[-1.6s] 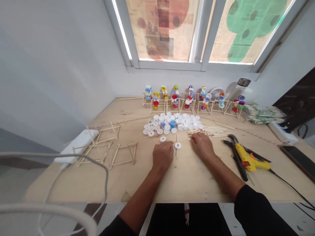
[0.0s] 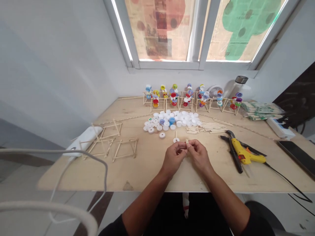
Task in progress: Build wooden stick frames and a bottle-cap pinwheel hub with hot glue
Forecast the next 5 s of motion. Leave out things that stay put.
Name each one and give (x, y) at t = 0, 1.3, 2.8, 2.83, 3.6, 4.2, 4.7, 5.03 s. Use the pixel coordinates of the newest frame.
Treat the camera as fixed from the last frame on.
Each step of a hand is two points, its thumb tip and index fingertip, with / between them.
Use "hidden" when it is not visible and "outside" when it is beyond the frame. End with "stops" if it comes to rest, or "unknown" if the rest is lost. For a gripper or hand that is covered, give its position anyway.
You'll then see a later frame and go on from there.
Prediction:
short wooden stick: (187, 142) (176, 162) (182, 166) (182, 166) (182, 161) (182, 161) (184, 162) (180, 160)
left hand: (188, 152)/(189, 147) (179, 165)/(177, 166) (183, 171)/(179, 175) (183, 173)/(179, 177) (184, 163)/(183, 167) (184, 165)/(182, 167) (186, 166)/(184, 169) (182, 163)/(180, 165)
right hand: (187, 144)/(187, 147) (194, 135)/(192, 134) (187, 157)/(187, 161) (187, 157)/(187, 161) (186, 162)/(183, 162) (188, 160)/(184, 159) (186, 159)/(185, 163) (212, 153)/(208, 150)

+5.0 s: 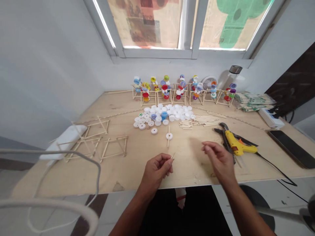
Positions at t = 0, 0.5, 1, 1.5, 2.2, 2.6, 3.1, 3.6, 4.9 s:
yellow hot glue gun: (236, 145) (235, 144) (234, 144) (221, 151) (190, 167) (190, 167) (191, 166) (192, 165) (194, 166)
short wooden stick: (173, 157) (169, 154) stops
short wooden stick: (174, 159) (170, 155) stops
left hand: (175, 160)/(172, 162) (171, 154)/(170, 157) (168, 154)/(167, 155) stops
right hand: (206, 148)/(202, 145) (245, 152)/(239, 142) (242, 151)/(236, 142) unknown

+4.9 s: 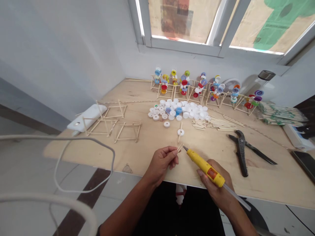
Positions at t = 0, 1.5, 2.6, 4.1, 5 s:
yellow hot glue gun: (207, 168) (201, 167) (209, 167) (253, 154) (255, 159)
right hand: (199, 171)/(206, 178) (198, 168)/(201, 171) (203, 170)/(205, 171) (257, 162)/(255, 150) (181, 151)/(180, 149)

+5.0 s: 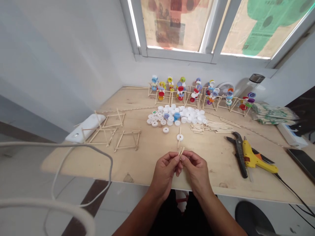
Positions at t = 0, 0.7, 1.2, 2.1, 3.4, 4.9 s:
short wooden stick: (179, 152) (180, 142) (178, 137) (175, 135) stops
short wooden stick: (182, 152) (183, 141) (189, 136) (185, 135) stops
left hand: (181, 157)/(182, 157) (182, 147)/(181, 149) (178, 140)/(176, 142) (172, 137)/(174, 138) (172, 136)/(174, 137) (171, 134)/(172, 137)
right hand: (182, 156)/(180, 155) (183, 145)/(181, 146) (189, 136)/(188, 139) (188, 137)/(185, 139) stops

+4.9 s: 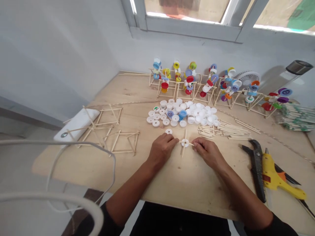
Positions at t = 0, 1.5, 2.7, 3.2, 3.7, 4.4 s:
white bottle-cap hub with stick spokes: (185, 143) (185, 143) (185, 143) (188, 143) (187, 144) (191, 148)
short wooden stick: (180, 142) (179, 141) hidden hidden hidden (186, 145)
short wooden stick: (191, 144) (191, 143) (196, 143) (196, 143) (196, 143) (202, 155)
left hand: (175, 141)/(177, 144) (175, 141)/(177, 143) (181, 149)/(184, 140) (192, 163)/(190, 143) (190, 161)/(190, 143) (185, 158)/(189, 146)
right hand: (195, 144)/(193, 149) (194, 143)/(191, 146) (207, 152)/(203, 147) (209, 164)/(205, 156) (209, 162)/(204, 156) (213, 162)/(208, 157)

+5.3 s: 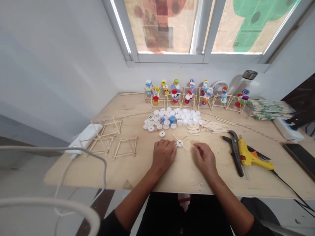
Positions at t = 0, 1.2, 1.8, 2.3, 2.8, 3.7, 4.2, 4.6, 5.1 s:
short wooden stick: hidden hidden hidden hidden hidden hidden hidden (183, 154) (182, 161)
short wooden stick: hidden hidden hidden hidden hidden hidden hidden (185, 154) (184, 161)
left hand: (175, 148)/(176, 145) (170, 150)/(171, 153) (172, 151)/(172, 153) (172, 152)/(173, 153) (173, 153)/(173, 155) (172, 153)/(173, 155) (171, 152)/(172, 153) (183, 158)/(185, 157) (185, 164)/(185, 167)
right hand: (197, 150)/(194, 146) (204, 176)/(200, 181) (201, 138)/(198, 137) (196, 134)/(195, 135) (196, 135)/(196, 136) (200, 139)/(198, 139) (198, 141)/(198, 142) (187, 159)/(187, 162) (184, 167)/(183, 172)

